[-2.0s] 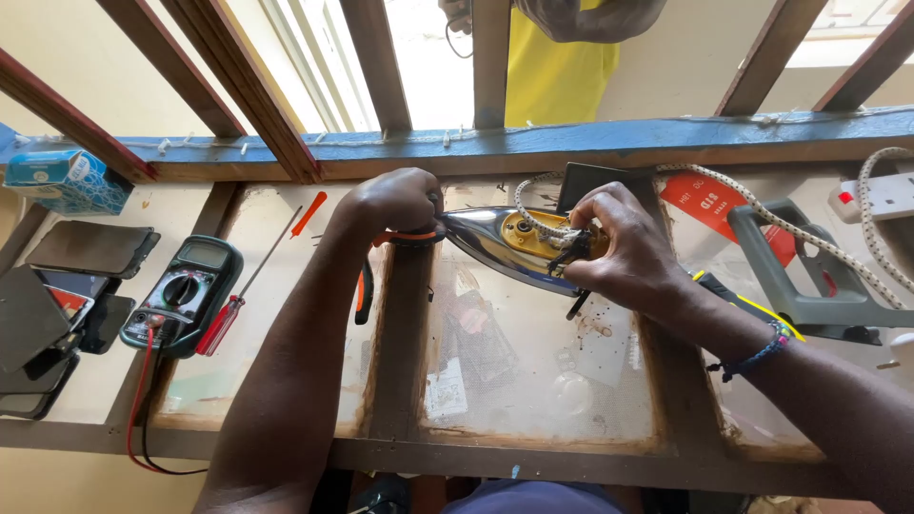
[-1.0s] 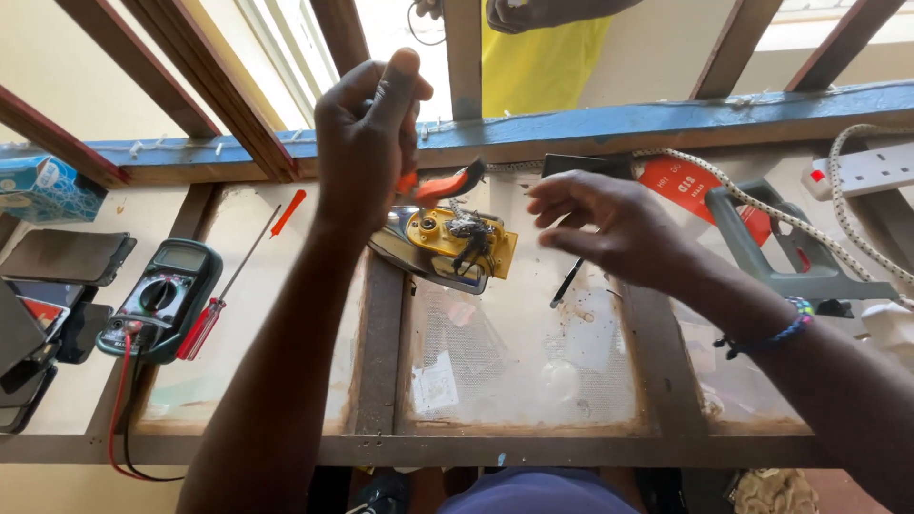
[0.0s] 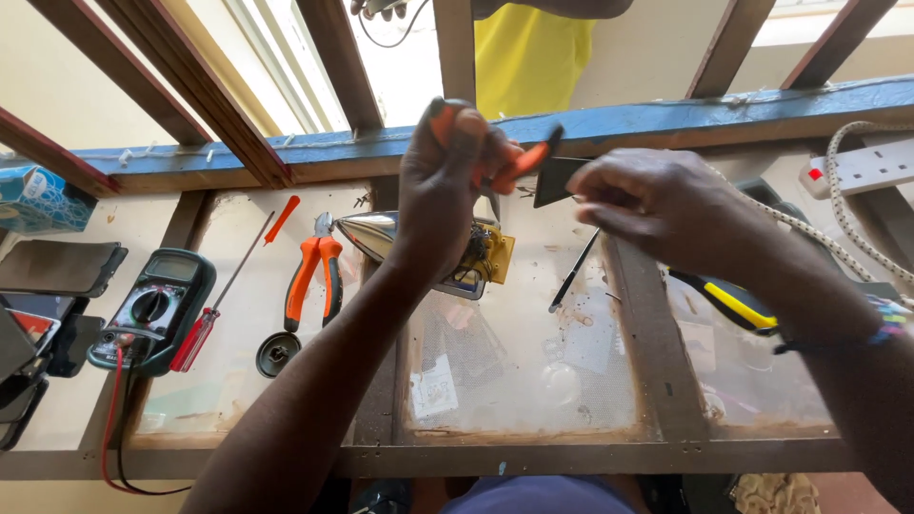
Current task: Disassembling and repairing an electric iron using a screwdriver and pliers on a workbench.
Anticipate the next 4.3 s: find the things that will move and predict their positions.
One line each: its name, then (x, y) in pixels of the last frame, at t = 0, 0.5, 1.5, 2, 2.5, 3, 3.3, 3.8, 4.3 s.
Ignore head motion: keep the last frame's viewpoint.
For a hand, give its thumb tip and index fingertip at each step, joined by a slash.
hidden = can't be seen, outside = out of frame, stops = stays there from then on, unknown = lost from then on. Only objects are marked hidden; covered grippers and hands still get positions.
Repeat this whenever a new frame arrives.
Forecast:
orange long-nose pliers: (503, 168) (468, 162) (450, 153) (455, 153) (456, 155) (452, 155) stops
yellow and black screwdriver: (725, 298) (676, 266) (631, 229) (637, 232) (634, 240) (628, 243) stops
left hand: (471, 120)/(488, 139) (422, 121)/(440, 138) (482, 143)/(438, 146) (482, 156)/(444, 142) (475, 171)/(445, 148) (475, 171)/(441, 148) (470, 170)/(437, 149) (481, 167)/(443, 149) (479, 173)/(443, 155)
right hand: (582, 222)/(576, 198) (679, 309)/(691, 272) (650, 247)/(609, 226) (646, 253)/(606, 227) (644, 264)/(600, 236) (642, 264)/(598, 240) (638, 266)/(599, 242) (641, 264)/(599, 243) (639, 272)/(597, 240)

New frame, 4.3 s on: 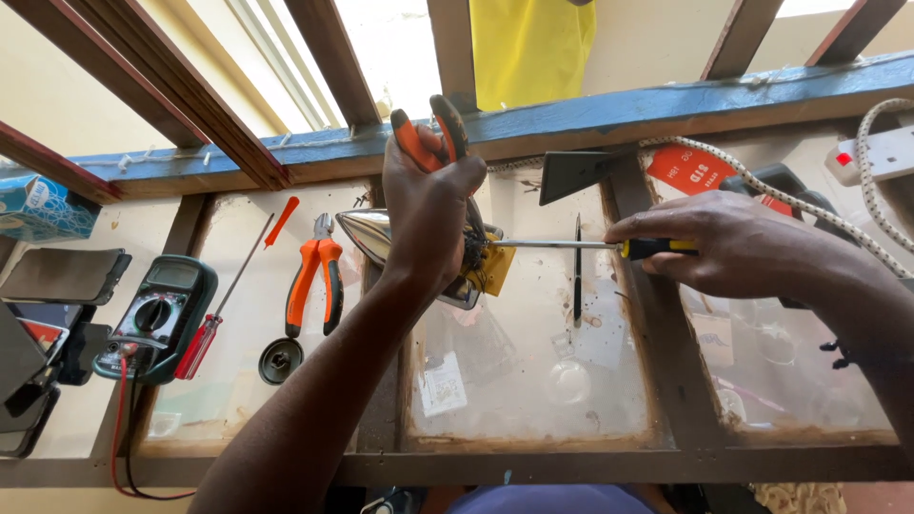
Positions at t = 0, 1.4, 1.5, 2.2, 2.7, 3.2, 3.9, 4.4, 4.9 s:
orange long-nose pliers: (443, 151) (439, 151) (439, 149) (418, 148) (414, 146) (407, 146) (385, 144) (373, 142) (375, 138)
yellow and black screwdriver: (631, 248) (629, 259) (630, 258) (622, 251) (620, 244) (619, 253) (582, 278) (575, 287) (577, 285)
left hand: (477, 170)/(437, 153) (473, 167)/(430, 151) (472, 166)/(429, 150) (452, 163)/(411, 151) (449, 164)/(410, 153) (445, 159)/(420, 139) (420, 151)/(395, 130) (415, 148)/(396, 133) (417, 145)/(392, 121)
right hand: (650, 269)/(605, 235) (650, 281)/(608, 251) (645, 283)/(622, 258) (639, 264)/(650, 261) (617, 265)/(617, 230) (630, 272)/(640, 256) (579, 300)/(612, 294) (565, 315)/(603, 308) (571, 307)/(603, 302)

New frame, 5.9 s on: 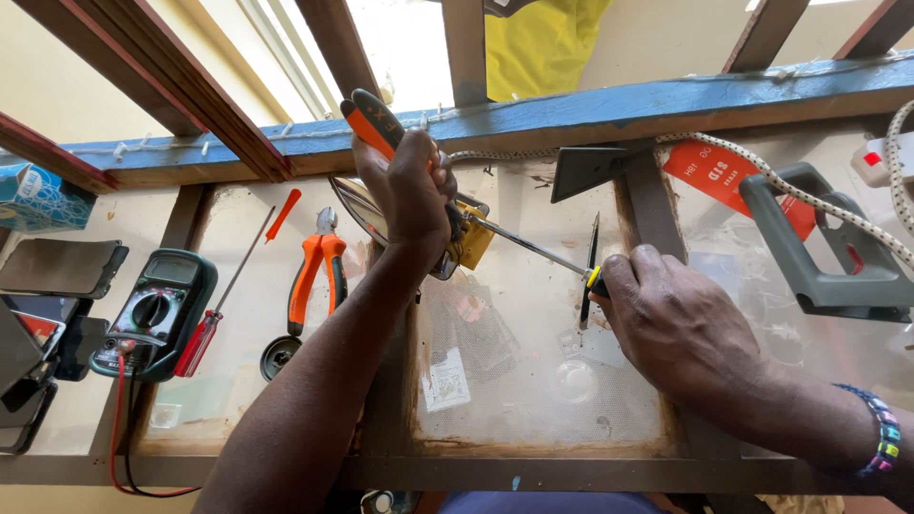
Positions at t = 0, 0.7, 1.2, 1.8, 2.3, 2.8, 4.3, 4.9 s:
orange long-nose pliers: (383, 131) (382, 132) (385, 128) (384, 133) (415, 140) (435, 140) (428, 133) (431, 132)
left hand: (427, 141)/(404, 124) (428, 140)/(404, 121) (428, 139)/(405, 113) (425, 111)/(389, 116) (377, 104)/(394, 101) (413, 101)/(414, 120) (403, 92)/(422, 110) (407, 94)/(418, 109)
right hand: (594, 294)/(619, 286) (591, 296)/(616, 286) (591, 300)/(625, 285) (584, 296)/(618, 281) (585, 296)/(619, 284) (588, 296)/(620, 283) (595, 298)/(604, 280) (588, 300)/(592, 265)

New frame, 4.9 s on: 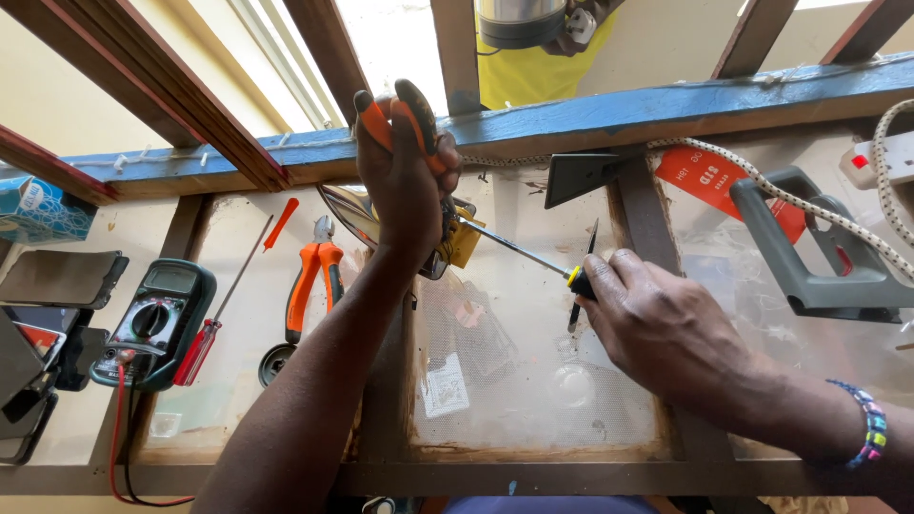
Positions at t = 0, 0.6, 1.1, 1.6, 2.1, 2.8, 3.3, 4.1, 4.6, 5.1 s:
orange long-nose pliers: (423, 140) (408, 139) (402, 142) (405, 140) (400, 138) (400, 136) (404, 136) (376, 109) (395, 147) (541, 237)
yellow and black screwdriver: (577, 280) (571, 283) (575, 270) (578, 278) (577, 277) (577, 270) (577, 280) (624, 229) (713, 220) (723, 255)
left hand: (398, 104)/(410, 117) (396, 109)/(406, 112) (396, 115)/(403, 117) (398, 116)/(407, 113) (400, 116)/(403, 112) (408, 132)/(406, 105) (410, 129)/(406, 103) (394, 86)/(394, 116) (420, 94)/(425, 135) (541, 167)/(577, 173)
right hand: (580, 303)/(584, 268) (581, 305)/(586, 274) (590, 273)/(595, 263) (579, 303)/(588, 292) (588, 290)/(601, 277) (584, 280)/(599, 270) (573, 305)/(588, 289) (624, 253)/(633, 230) (747, 224)/(747, 223) (550, 247)/(568, 234)

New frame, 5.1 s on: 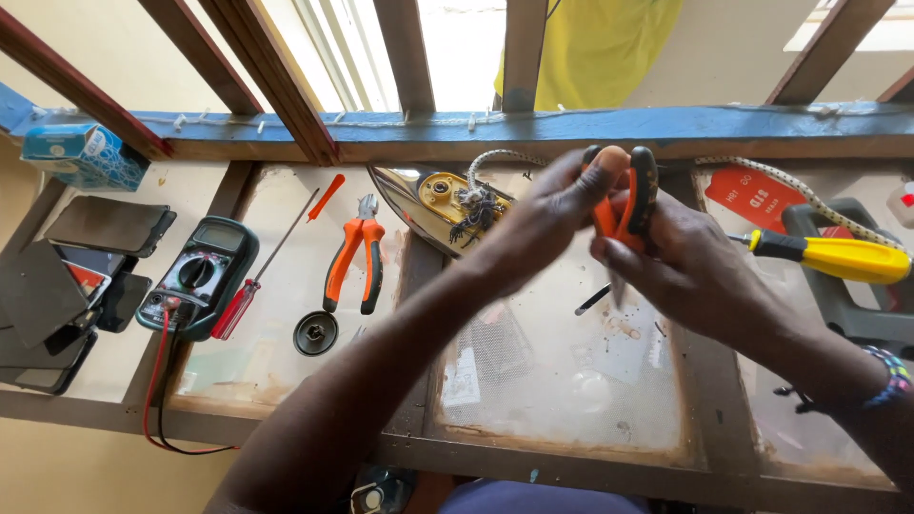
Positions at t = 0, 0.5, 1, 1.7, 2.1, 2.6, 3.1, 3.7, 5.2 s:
chrome iron base with yellow plate: (443, 206) (466, 234) (473, 254) (504, 225) (520, 256) (544, 266) (552, 277) stops
orange long-nose pliers: (623, 223) (581, 302) (637, 296) (661, 309) stops
braided power cord: (778, 174) (778, 174) (778, 174) (663, 242) (658, 255) (666, 252) (653, 262) (655, 256) (639, 245)
left hand: (612, 163)/(635, 177) (503, 213)/(459, 207) (499, 235)/(502, 226) (538, 272)/(606, 293) (524, 278)/(508, 211) (500, 285)/(547, 228) (572, 311)/(542, 248) (553, 273)/(553, 246) (549, 238)/(554, 245)
right hand: (600, 246)/(616, 237) (601, 307)/(586, 275) (681, 288)/(660, 286) (650, 250)/(611, 261) (663, 246)/(641, 270) (665, 240)/(628, 244) (638, 250)/(619, 267) (636, 249)/(618, 262) (837, 177)/(827, 169)

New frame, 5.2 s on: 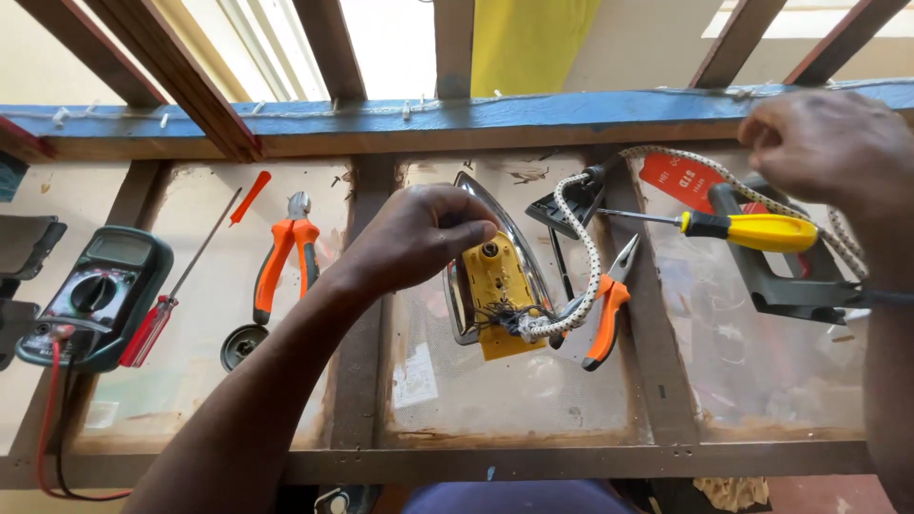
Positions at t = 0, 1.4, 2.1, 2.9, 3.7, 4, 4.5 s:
grey plastic iron handle: (778, 271) (549, 137) (531, 131) (518, 130) stops
braided power cord: (581, 231) (581, 231) (613, 185) (648, 204) (637, 221) (640, 232) (639, 229)
black plastic rear cover: (566, 206) (566, 206) (620, 163) (673, 194) stops
left hand: (491, 230)/(497, 236) (509, 219)/(513, 176) (499, 187)/(499, 179) (487, 182)/(491, 176) (485, 180)/(491, 168) (487, 182)/(494, 180) (489, 186)/(495, 177)
right hand: (753, 155)/(745, 148) (620, 141)/(620, 96) (650, 147)/(611, 129) (579, 329)/(563, 336) (515, 356)/(515, 346) (508, 391)/(501, 377) (502, 387)/(514, 384)

